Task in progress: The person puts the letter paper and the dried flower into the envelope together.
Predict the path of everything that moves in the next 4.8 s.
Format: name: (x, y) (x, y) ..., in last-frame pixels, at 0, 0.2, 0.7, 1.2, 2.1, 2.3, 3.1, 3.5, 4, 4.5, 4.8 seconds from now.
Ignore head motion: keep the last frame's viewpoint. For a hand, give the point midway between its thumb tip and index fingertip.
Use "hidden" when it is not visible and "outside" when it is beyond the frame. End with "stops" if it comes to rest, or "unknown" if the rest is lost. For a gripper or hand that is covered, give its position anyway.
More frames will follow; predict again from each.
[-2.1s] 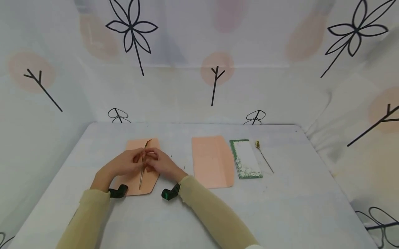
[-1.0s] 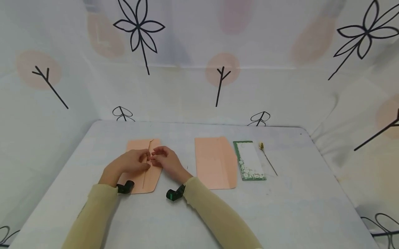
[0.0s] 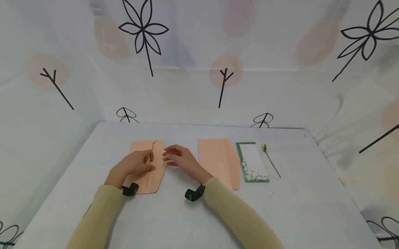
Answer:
left hand: (158, 166) (158, 165) (157, 165) (157, 165) (157, 165) (157, 165) (181, 163) (200, 163) (215, 165) (223, 164) (228, 164)
right hand: (171, 153) (177, 153) (192, 152) (215, 152) (238, 168) (238, 172) (237, 175) stops

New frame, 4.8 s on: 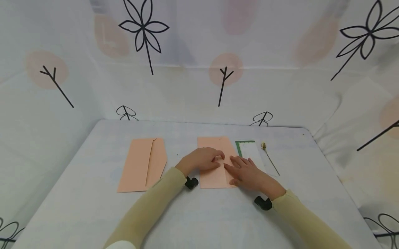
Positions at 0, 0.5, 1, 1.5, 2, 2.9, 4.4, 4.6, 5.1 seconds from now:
right hand: (234, 174) (234, 174) (234, 174) (235, 174) (236, 175) (263, 161) stops

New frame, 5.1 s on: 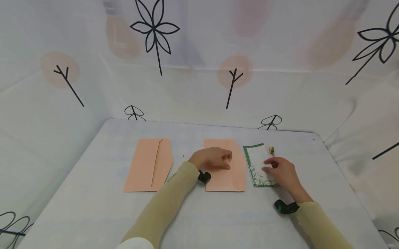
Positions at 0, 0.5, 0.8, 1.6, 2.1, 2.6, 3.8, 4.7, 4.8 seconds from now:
green-bordered letter paper: (260, 165) (261, 165) (262, 164) (251, 158) (243, 164) (239, 164) stops
right hand: (271, 167) (276, 166) (279, 166) (268, 160) (258, 165) (253, 166) (255, 164) (247, 164) (247, 164)

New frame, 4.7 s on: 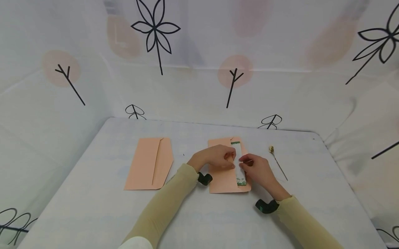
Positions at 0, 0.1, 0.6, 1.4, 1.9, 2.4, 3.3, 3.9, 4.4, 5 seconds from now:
right hand: (246, 163) (247, 163) (246, 162) (243, 164) (242, 167) (243, 170) (267, 165) (287, 164) (286, 168) (287, 168)

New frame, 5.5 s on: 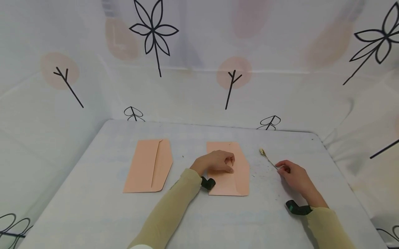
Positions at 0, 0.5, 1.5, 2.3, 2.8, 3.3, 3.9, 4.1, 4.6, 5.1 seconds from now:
dried yellow flower: (272, 163) (275, 162) (280, 166) (276, 162) (268, 160) (257, 162) (247, 163) (245, 163) (240, 162) (237, 163)
right hand: (285, 169) (286, 169) (287, 171) (284, 168) (274, 168) (264, 170) (254, 170) (251, 169) (247, 169) (244, 170)

